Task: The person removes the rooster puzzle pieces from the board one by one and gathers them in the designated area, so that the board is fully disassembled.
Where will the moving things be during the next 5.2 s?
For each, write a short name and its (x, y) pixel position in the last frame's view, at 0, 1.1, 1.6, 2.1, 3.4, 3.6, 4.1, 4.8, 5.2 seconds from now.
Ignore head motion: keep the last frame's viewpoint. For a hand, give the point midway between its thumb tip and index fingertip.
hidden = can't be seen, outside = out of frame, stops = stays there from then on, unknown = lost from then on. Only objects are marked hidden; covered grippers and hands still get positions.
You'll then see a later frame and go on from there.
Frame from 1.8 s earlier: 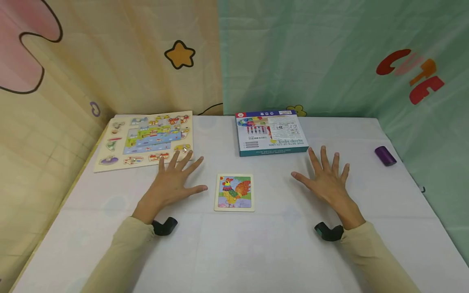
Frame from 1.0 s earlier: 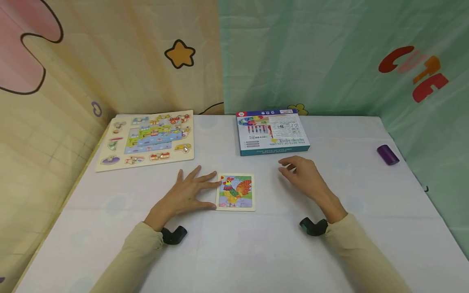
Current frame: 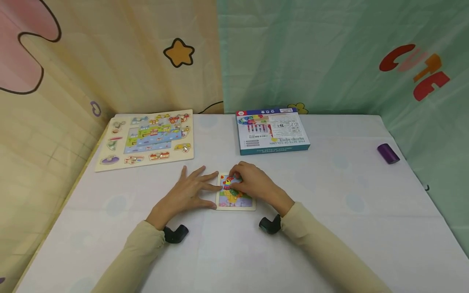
puzzle piece with rooster head and sun: (226, 181) (227, 179) (226, 179) (226, 179) (225, 179) (226, 177) (247, 177) (269, 179) (268, 179)
right hand: (228, 184) (227, 182) (226, 183) (226, 182) (224, 178) (226, 176) (248, 174) (270, 177) (269, 177)

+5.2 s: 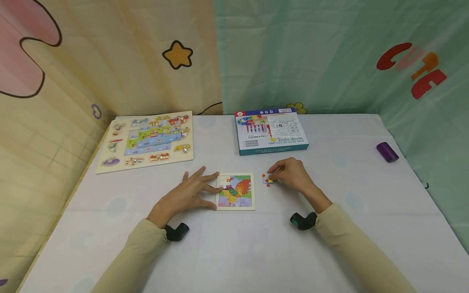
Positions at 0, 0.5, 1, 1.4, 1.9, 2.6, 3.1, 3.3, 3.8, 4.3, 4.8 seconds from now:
right hand: (268, 177) (268, 177) (269, 177) (267, 173) (237, 181) (230, 183) (230, 183) (230, 184) (230, 188) (233, 177) (244, 177)

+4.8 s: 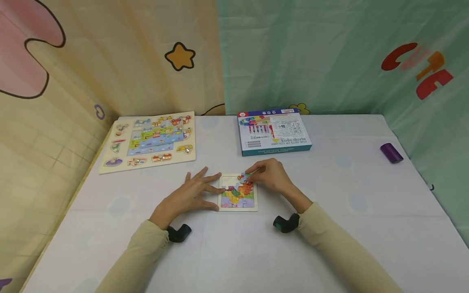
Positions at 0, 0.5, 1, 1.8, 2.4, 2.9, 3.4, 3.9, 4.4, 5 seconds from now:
light blue sky puzzle piece: (244, 177) (268, 177) (283, 181) (282, 180) (283, 180) (282, 180) (282, 180) stops
right hand: (246, 178) (272, 175) (287, 176) (285, 177) (285, 178) (286, 178) (286, 177) (273, 174) (250, 176) (246, 176)

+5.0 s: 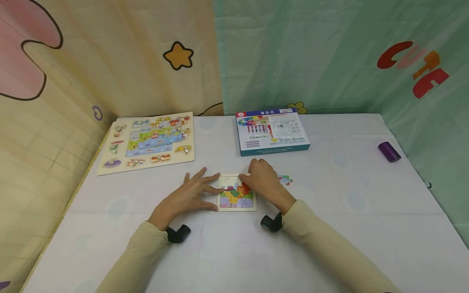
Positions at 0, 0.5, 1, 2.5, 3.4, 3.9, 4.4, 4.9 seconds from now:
green and orange tail puzzle piece: (246, 184) hidden hidden (266, 179) (298, 181) stops
right hand: (244, 176) (244, 173) (242, 176) (265, 175) (299, 177) stops

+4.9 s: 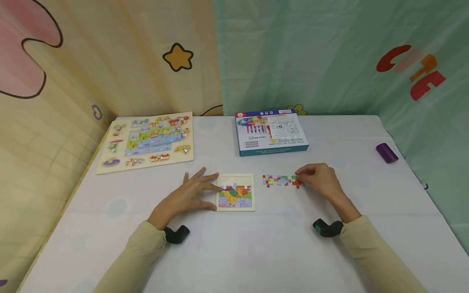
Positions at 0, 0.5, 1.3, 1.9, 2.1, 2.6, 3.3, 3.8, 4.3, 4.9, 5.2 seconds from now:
blue and yellow rooster chest puzzle piece: (225, 193) (225, 193) (225, 193) (224, 193) (225, 193) (225, 193) (226, 192) (242, 193) (264, 193) (269, 193) (268, 193)
left hand: (217, 203) (218, 198) (219, 198) (222, 193) stops
right hand: (298, 176) (271, 178) (227, 191) (226, 192) (226, 192) (226, 191) (227, 191) (244, 190) (267, 190) (273, 191) (273, 191)

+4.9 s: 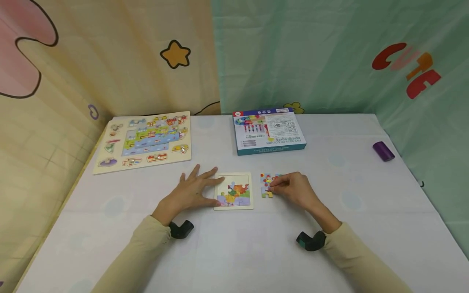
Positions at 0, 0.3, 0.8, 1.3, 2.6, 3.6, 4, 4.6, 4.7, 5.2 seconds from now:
green and orange rooster body puzzle piece: (233, 190) (233, 190) (233, 190) (233, 190) (233, 191) (233, 190) (234, 190) (248, 192) (253, 192) (273, 192)
right hand: (271, 190) (270, 190) (270, 190) (271, 191) (236, 189) (235, 190) (236, 189) (251, 188) (255, 188) (275, 188)

